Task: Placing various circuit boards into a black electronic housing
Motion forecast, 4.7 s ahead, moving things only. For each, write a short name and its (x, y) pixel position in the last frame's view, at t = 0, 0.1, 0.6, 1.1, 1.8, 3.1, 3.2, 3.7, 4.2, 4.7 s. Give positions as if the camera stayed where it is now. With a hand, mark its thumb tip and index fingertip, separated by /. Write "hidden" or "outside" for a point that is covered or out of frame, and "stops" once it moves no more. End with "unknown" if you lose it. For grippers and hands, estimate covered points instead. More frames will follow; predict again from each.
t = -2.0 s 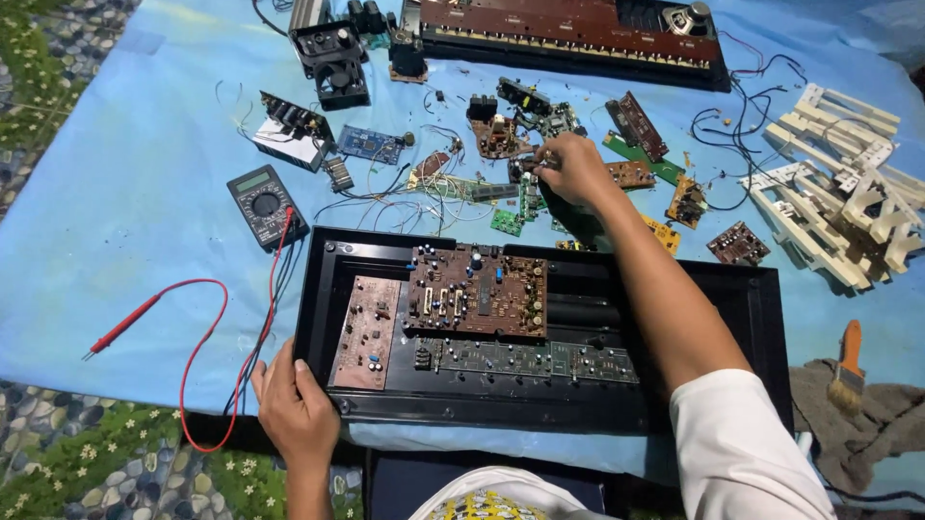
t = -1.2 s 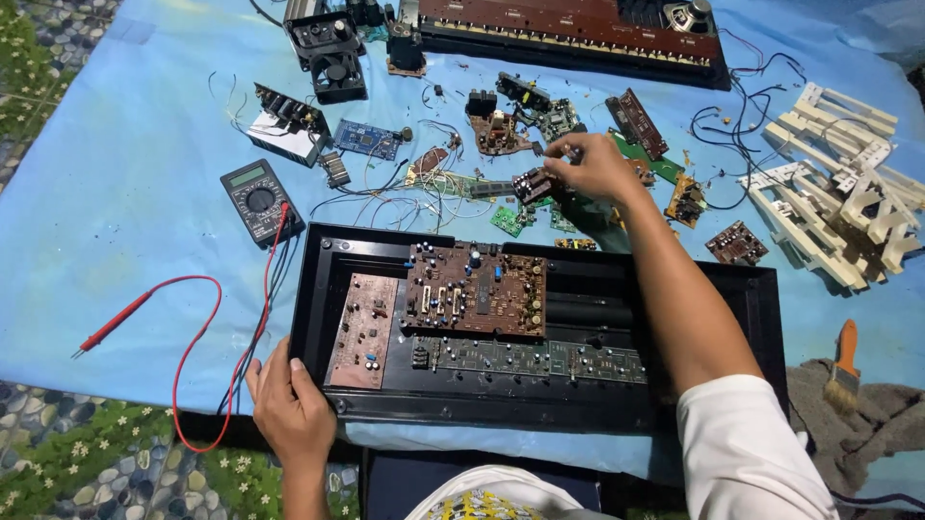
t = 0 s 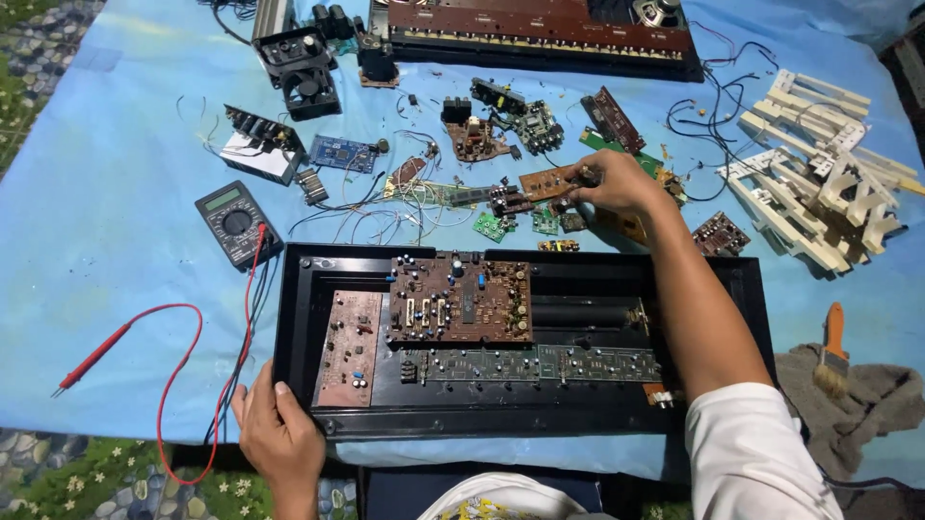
small brown circuit board: (572, 221) (572, 221) (572, 221) (572, 221) (572, 221) (578, 222) (554, 235) (427, 381) (383, 382) (387, 372)
right hand: (576, 201)/(570, 179) (578, 201)/(573, 181) (584, 199)/(576, 183) (609, 217)/(607, 189) (644, 204)/(646, 193) (587, 209)/(576, 196) (564, 229)/(561, 215) (425, 369)/(406, 364) (392, 387)/(383, 369) (396, 374)/(395, 365)

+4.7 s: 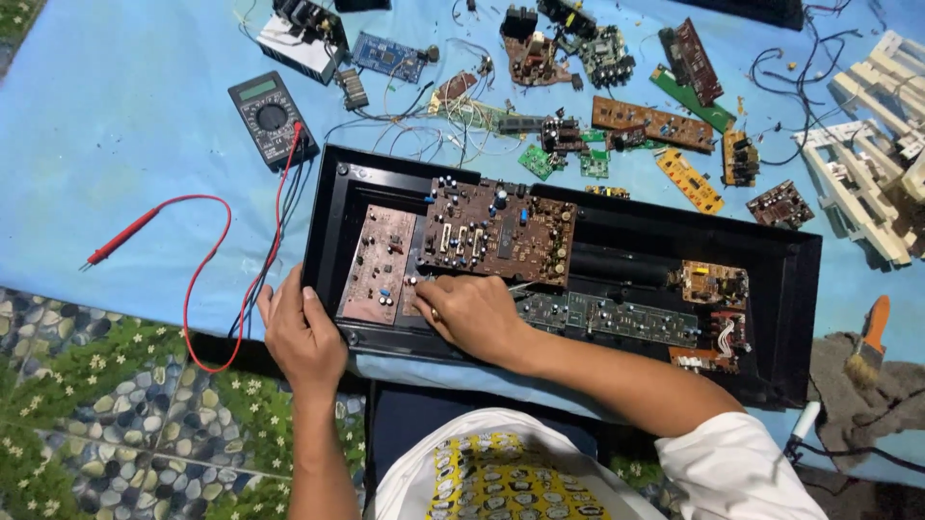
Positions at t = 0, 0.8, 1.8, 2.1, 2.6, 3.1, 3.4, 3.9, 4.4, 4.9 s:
square dark brown circuit board: (781, 207) (781, 207) (781, 207) (781, 207) (781, 207) (791, 198) (797, 192) (809, 182) (799, 179) (790, 204)
orange board with bulky black components: (740, 157) (740, 157) hidden hidden hidden (758, 150) (772, 146) stops
right hand: (423, 302)/(423, 292) (420, 307)/(419, 299) (713, 135)/(730, 118) (692, 182)/(707, 160) (690, 187)/(696, 159) (733, 213)/(737, 176) (765, 203)/(792, 166) (783, 178)/(810, 169) (825, 157)/(837, 176) (813, 195)/(829, 199)

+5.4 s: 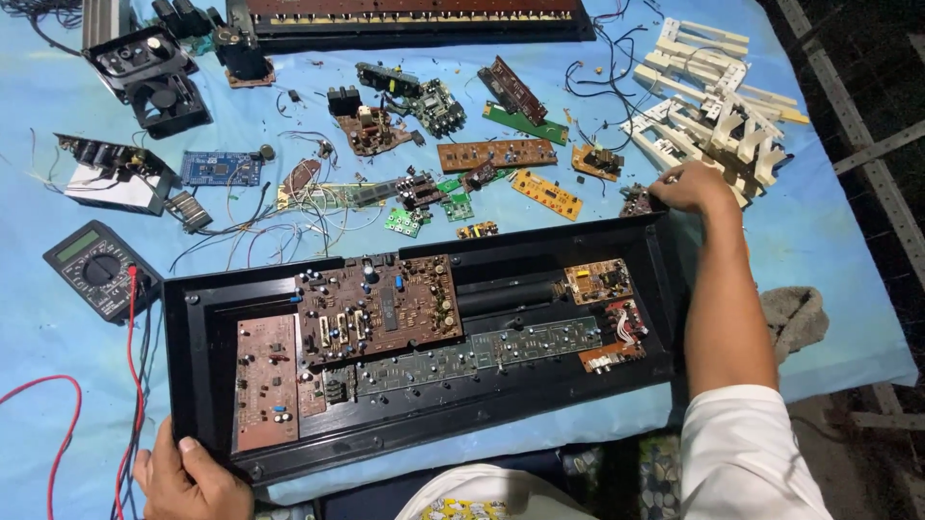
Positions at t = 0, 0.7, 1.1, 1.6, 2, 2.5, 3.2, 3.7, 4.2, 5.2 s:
square dark brown circuit board: (639, 199) (638, 185) (619, 178) (603, 172) hidden hidden hidden hidden hidden hidden
left hand: (187, 453)/(181, 416) (185, 451)/(176, 420) (186, 453)/(179, 419) (185, 451)/(172, 422) (180, 458)/(173, 423) (181, 457)/(167, 429) (180, 461)/(169, 427) (179, 461)/(166, 431) stops
right hand: (653, 192)/(661, 187) (644, 189)/(642, 184) (626, 193)/(625, 176) (614, 199)/(608, 184) (530, 201)/(527, 186) (434, 221)/(428, 208) (473, 255)/(458, 216) (492, 246)/(476, 226) (480, 188)/(480, 178) (489, 214)/(488, 202)

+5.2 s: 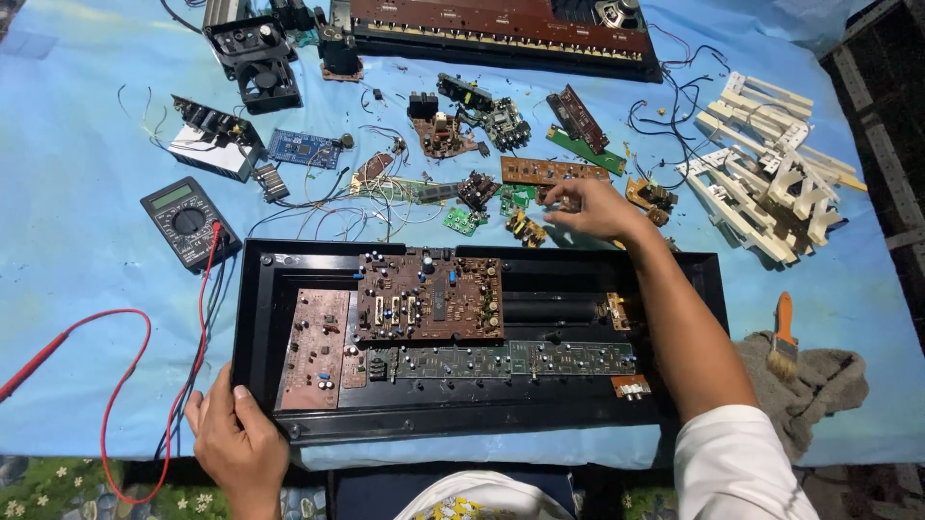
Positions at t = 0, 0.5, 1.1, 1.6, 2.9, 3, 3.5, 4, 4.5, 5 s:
small board with yellow transformer: (526, 228) (526, 226) (429, 366) (394, 405) (391, 389) (390, 388) stops
left hand: (239, 396)/(231, 367) (240, 397)/(233, 367) (245, 381)/(245, 355) (248, 380)/(248, 354) (249, 383)/(246, 357) stops
right hand: (548, 221)/(547, 210) (544, 238)/(539, 219) (460, 372)/(446, 345) (422, 411)/(419, 395) (416, 395)/(424, 387) (414, 395)/(424, 387) (415, 391)/(422, 384) (398, 398)/(401, 388) (405, 399)/(407, 393) (406, 398)/(407, 390)

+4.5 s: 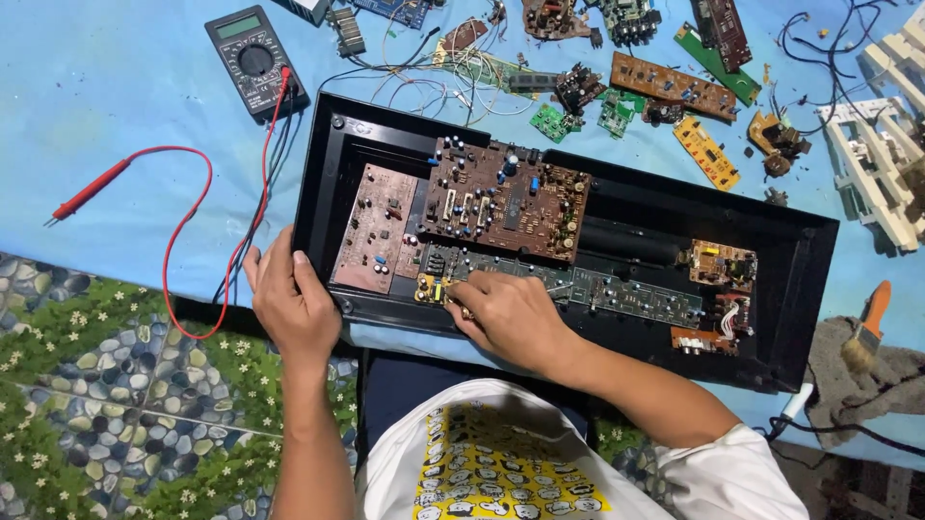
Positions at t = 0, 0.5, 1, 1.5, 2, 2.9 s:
right hand: (456, 304)/(459, 299) (458, 304)/(459, 297) (455, 304)/(459, 297) (418, 288)/(413, 276) (411, 287)/(408, 268) (410, 304)/(404, 291)

